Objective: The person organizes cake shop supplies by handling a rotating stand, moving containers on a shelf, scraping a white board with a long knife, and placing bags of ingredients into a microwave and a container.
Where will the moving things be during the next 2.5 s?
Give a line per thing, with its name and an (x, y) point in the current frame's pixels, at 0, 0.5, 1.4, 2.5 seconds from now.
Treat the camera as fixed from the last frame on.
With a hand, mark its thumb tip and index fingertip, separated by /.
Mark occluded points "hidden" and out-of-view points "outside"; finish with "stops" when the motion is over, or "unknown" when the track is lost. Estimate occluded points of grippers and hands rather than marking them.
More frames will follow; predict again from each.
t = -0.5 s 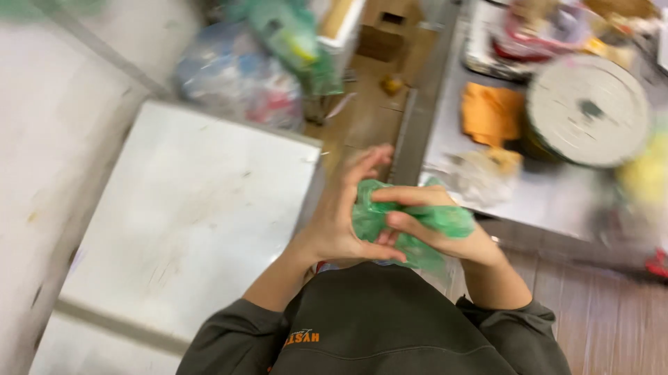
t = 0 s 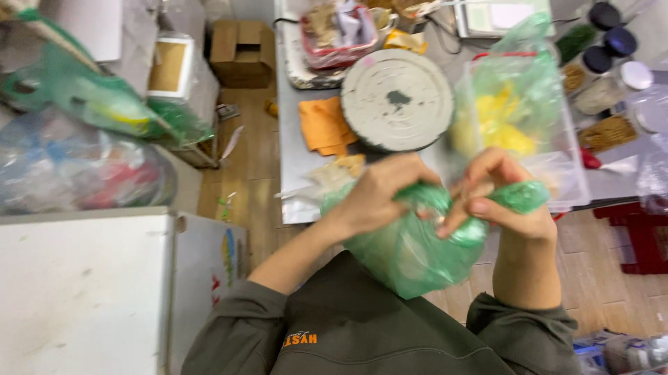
green plastic bag of ingredients: (417, 237) (426, 79) (493, 65) (502, 111)
small clear bag with yellow-brown food: (329, 179) (329, 179) (329, 179) (359, 183)
left hand: (426, 203)/(435, 179) (415, 104)/(417, 76) (457, 101)/(450, 74) (364, 208)/(359, 191)
right hand: (471, 206)/(473, 177) (431, 93)/(438, 88) (503, 84)/(514, 74) (414, 189)/(403, 156)

